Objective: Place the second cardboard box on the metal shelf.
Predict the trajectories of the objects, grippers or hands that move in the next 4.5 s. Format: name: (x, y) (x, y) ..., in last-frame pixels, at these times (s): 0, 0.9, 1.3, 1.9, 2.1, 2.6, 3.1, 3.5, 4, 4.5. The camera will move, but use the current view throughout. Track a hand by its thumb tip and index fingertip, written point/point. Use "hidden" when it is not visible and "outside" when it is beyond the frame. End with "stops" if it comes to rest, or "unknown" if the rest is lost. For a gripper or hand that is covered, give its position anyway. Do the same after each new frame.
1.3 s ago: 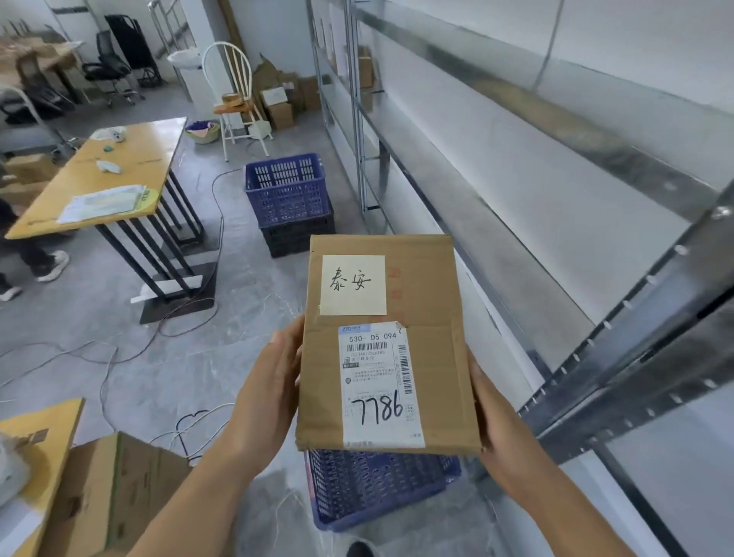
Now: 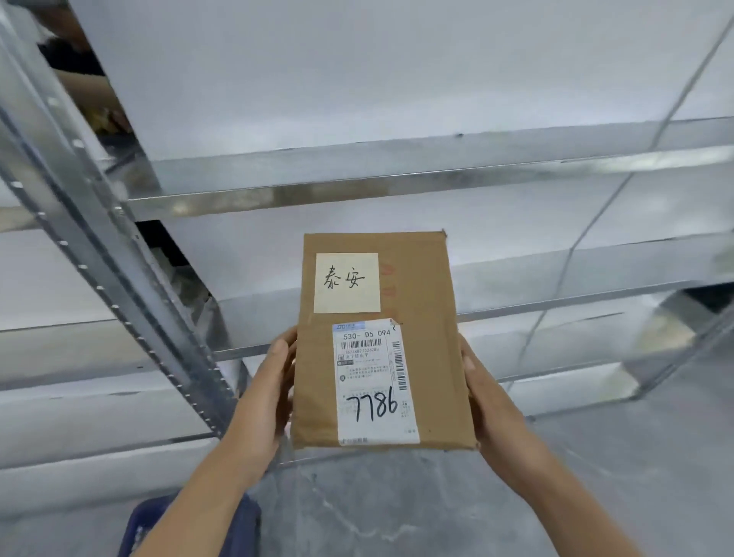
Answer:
small cardboard box with sticky note and 7786 label: (381, 340) outside outside outside outside outside outside outside outside outside
left hand: (285, 339)/(316, 326) outside outside outside outside outside outside outside outside outside
right hand: (460, 346)/(435, 316) outside outside outside outside outside outside outside outside outside

